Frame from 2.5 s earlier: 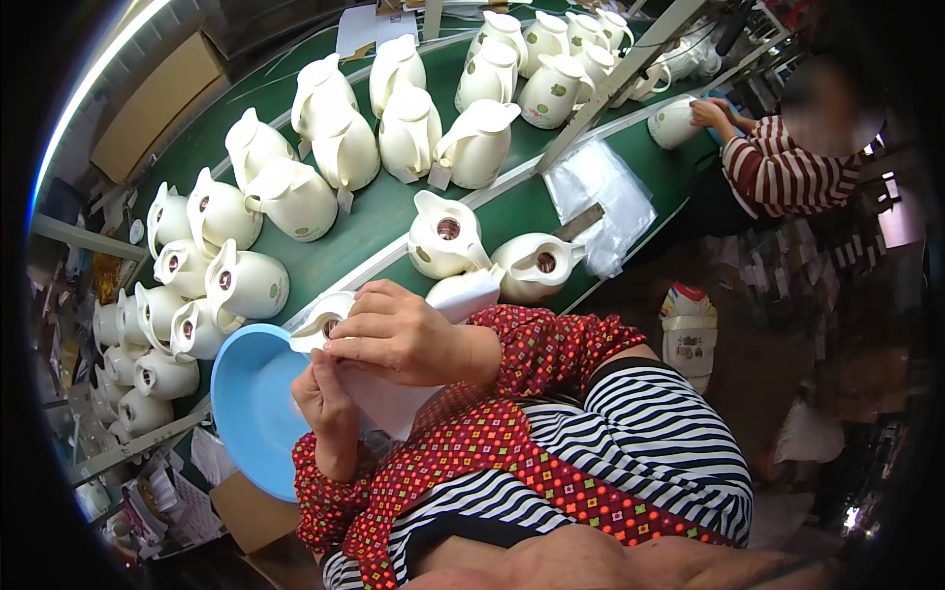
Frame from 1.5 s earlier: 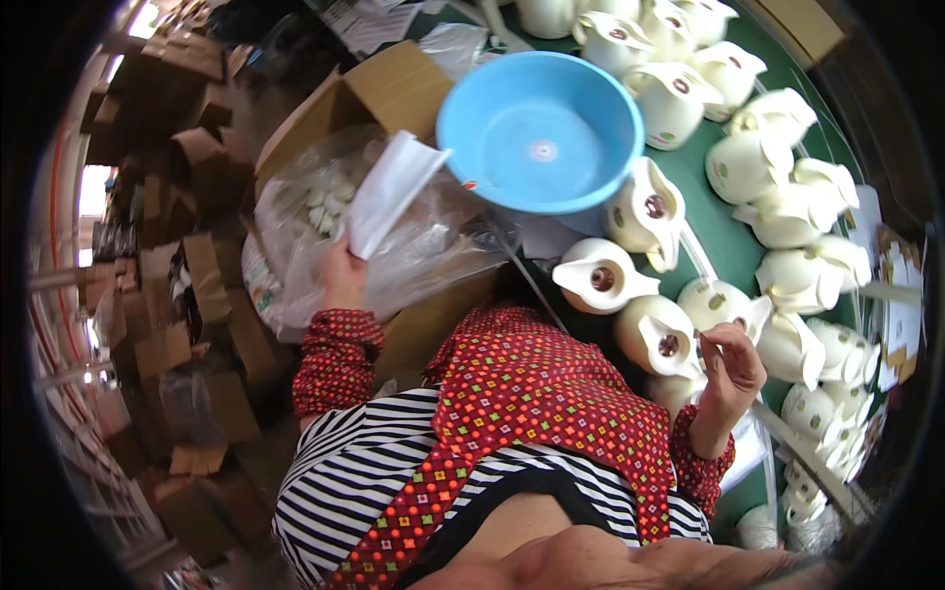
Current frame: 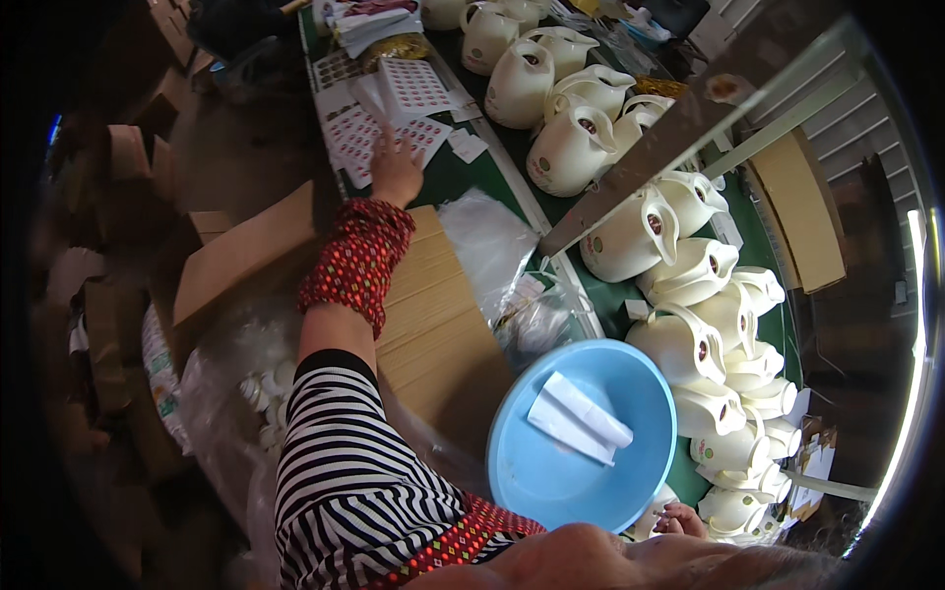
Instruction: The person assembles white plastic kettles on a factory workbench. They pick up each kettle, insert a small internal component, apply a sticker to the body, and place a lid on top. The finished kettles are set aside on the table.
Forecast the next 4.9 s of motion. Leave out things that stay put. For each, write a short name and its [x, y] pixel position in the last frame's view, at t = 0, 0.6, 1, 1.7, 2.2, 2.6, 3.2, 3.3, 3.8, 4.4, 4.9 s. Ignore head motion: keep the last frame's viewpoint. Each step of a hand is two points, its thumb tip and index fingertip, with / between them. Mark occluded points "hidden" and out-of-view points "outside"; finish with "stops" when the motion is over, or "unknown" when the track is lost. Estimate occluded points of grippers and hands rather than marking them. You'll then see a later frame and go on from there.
sheet of red-green stickers: [412, 86] [395, 90] [481, 308] [617, 446] stops
white plastic kettle: [731, 447] [731, 447] [731, 447] [731, 447] [731, 447] [738, 463] [737, 581] outside outside outside outside
left hand: [418, 156]/[405, 137] [418, 122]/[394, 105] [449, 332]/[439, 288] [620, 513]/[648, 486] [724, 508]/[740, 485] [743, 476]/[735, 475] [778, 566]/[778, 570] [762, 575]/[765, 579] outside stops
right hand: [669, 517]/[668, 512] [655, 507]/[654, 498] [664, 514]/[675, 498] outside outside outside outside outside outside outside outside

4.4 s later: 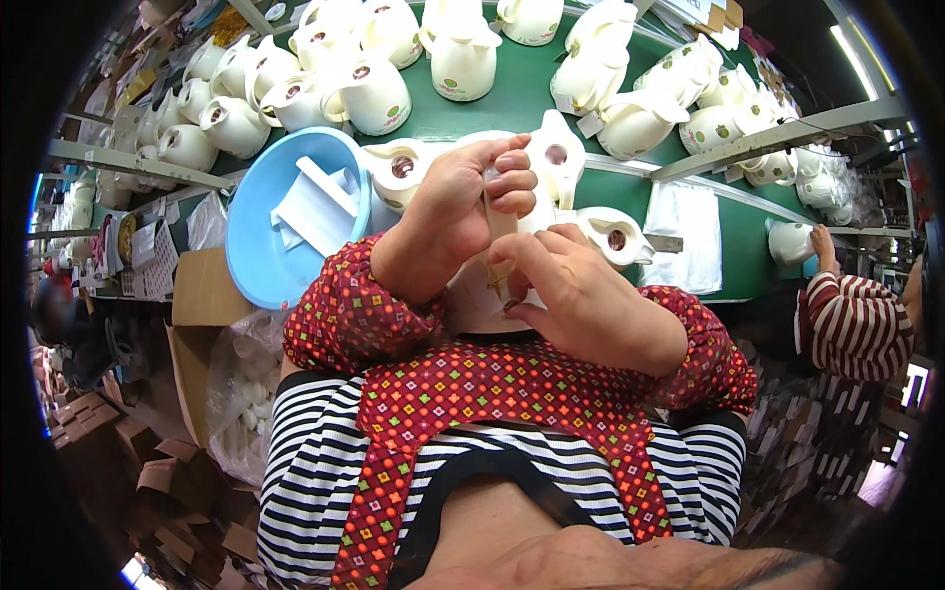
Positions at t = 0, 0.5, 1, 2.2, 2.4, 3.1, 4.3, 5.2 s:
sheet of red-green stickers: [326, 190] [326, 190] [326, 190] [326, 190] [326, 190] [290, 207] [368, 159] [420, 163]
white plastic kettle: [495, 248] [492, 238] [527, 182] [695, 29] [672, 42] [657, 38] stops
small red-green sticker: [511, 307] [513, 288] [533, 251] hidden hidden hidden hidden hidden
left hand: [509, 140]/[528, 137] [507, 132]/[525, 128] [520, 96]/[549, 96] [446, 173]/[437, 152] [338, 220]/[328, 210] [297, 213]/[303, 208] [297, 107]/[315, 94] [344, 212]/[332, 148]
right hand: [516, 305]/[496, 267] [515, 292]/[489, 244] [516, 271]/[566, 147] [682, 30]/[690, 27] [671, 40]/[670, 43] [623, 25]/[623, 24] [428, 105]/outside [498, 195]/[496, 145]

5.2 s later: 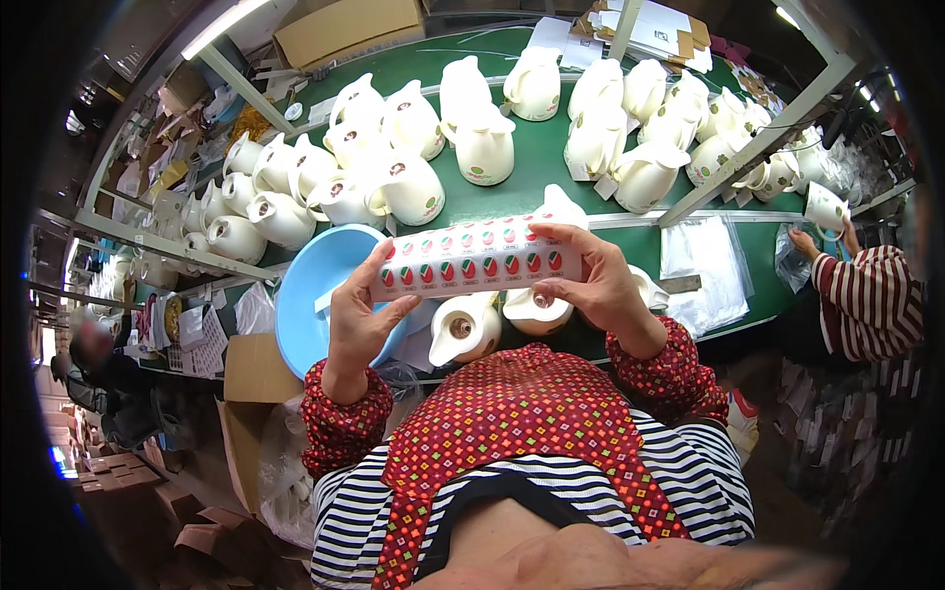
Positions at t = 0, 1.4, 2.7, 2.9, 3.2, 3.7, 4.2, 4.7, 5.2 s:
sheet of red-green stickers: [472, 257] [484, 300] [478, 296] [483, 293] [474, 302] [469, 306] [492, 298] stops
white plastic kettle: [533, 84] [533, 84] [533, 84] [533, 84] [533, 84] [533, 84] [543, 84] [547, 97] [582, 162]
small red-green sticker: hidden hidden hidden hidden [509, 261] [564, 248] [623, 249] [651, 260] [658, 252]
small red-green sticker: hidden hidden hidden hidden hidden [568, 199] [631, 209] [663, 225] [671, 180]
left hand: [416, 301]/[397, 249] [414, 283]/[419, 274] [424, 278]/[431, 273] [428, 280]/[435, 273] [437, 283]/[445, 278] [426, 280]/[411, 247] [514, 90]/[496, 75] [561, 74]/[560, 81] [526, 100]/[565, 99]
right hand: [538, 277]/[531, 238] [558, 267]/[558, 257] [530, 272]/[530, 207] [530, 270]/[548, 189] [516, 272]/[506, 204] [574, 259]/[608, 171] [626, 258]/[664, 192] [657, 272]/[698, 216] [658, 269]/[726, 179]

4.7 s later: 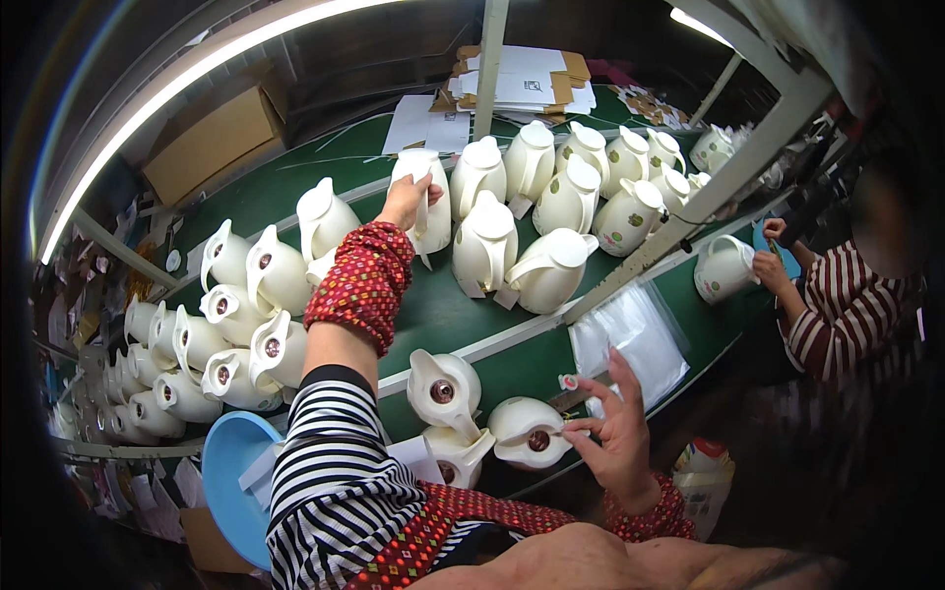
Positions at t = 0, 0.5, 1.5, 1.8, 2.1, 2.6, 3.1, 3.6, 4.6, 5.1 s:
white plastic kettle: [421, 202] [428, 397] [414, 560] [414, 556] [411, 543] [397, 290] [459, 243] [445, 290] stops
white plastic kettle: [320, 271] [320, 271] [320, 271] [320, 271] [320, 271] [320, 271] [320, 271] [320, 271] [301, 360] [376, 533]
small red-green sticker: [560, 431] [536, 542] outside outside [426, 587] hidden hidden hidden hidden hidden
small red-green sticker: [569, 382] [547, 457] [405, 554] [405, 536] [462, 505] [547, 445] [540, 434] [534, 425] [452, 532] outside
left hand: [430, 175]/[431, 182] [345, 309]/[396, 293] [395, 457]/[421, 436] [391, 453]/[417, 433] [385, 449]/[412, 429] [392, 274]/[424, 302] [483, 255]/[485, 298] [460, 297]/[447, 322] [243, 335]/[275, 306] [349, 444]/[376, 435]
right hand: [570, 434]/[612, 363] [548, 528]/[631, 476] [436, 588]/outside [434, 570]/[396, 581] [428, 556]/[427, 529] [526, 474]/[598, 413] [555, 447]/[602, 386] [536, 441]/[578, 373] [464, 525]/[505, 448] [404, 589]/[366, 547]

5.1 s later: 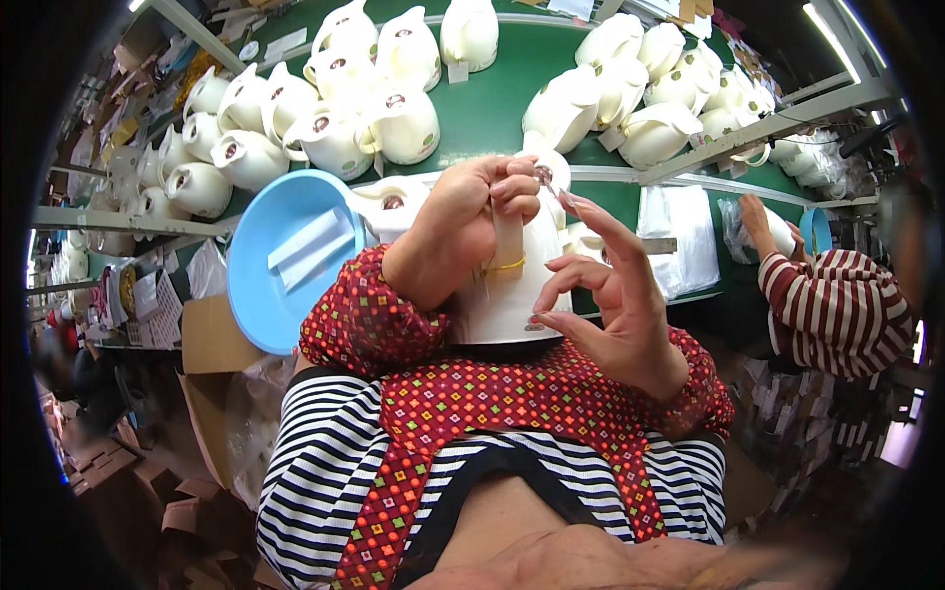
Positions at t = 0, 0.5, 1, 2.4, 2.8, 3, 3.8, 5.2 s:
white plastic kettle: [505, 263] [499, 269] [502, 255] [553, 50] stops
white plastic kettle: [470, 32] [470, 32] [470, 32] [470, 32] [471, 36] [500, 36] [490, 243] [491, 259]
small red-green sticker: [534, 320] [504, 324] [507, 312] hidden hidden hidden hidden hidden
left hand: [516, 155]/[545, 155] [509, 166]/[534, 159] [508, 157]/[536, 152] [514, 33]/[487, 31] [475, 27]/[473, 34] [494, 10]/[497, 17] [504, 147]/[508, 145] [506, 157]/[519, 157]
right hand: [546, 318]/[577, 209] [515, 321]/[518, 237] [505, 293]/[562, 180] [626, 237]/[661, 198] [635, 232]/[664, 196] [646, 228]/[672, 190] [562, 407]/[511, 259] [502, 299]/[509, 203]

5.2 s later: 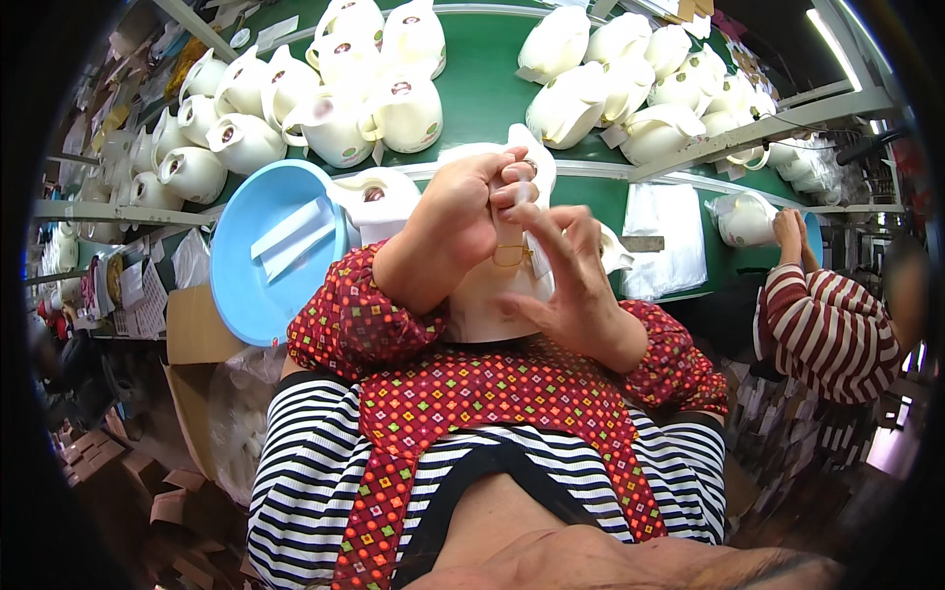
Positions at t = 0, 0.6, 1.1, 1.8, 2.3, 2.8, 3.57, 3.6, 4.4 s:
white plastic kettle: [495, 254] [519, 12] [511, 5] [500, 18] stops
white plastic kettle: [405, 111] hidden hidden [414, 99] [428, 100] [426, 132] [428, 262] stops
left hand: [513, 150]/[527, 151] outside/[535, 35] outside/[507, 24] [397, 107]/[369, 94] [429, 88]/[418, 94] [367, 106]/[416, 73] [422, 147]/[440, 142] stops
right hand: [505, 295]/[520, 199] [573, 261]/[644, 185] [598, 262]/[638, 219] [599, 253]/[609, 237] [583, 240]/[593, 230] [504, 256]/[509, 245] [473, 331]/[461, 308] [477, 326]/[467, 304] [456, 312]/[454, 289]

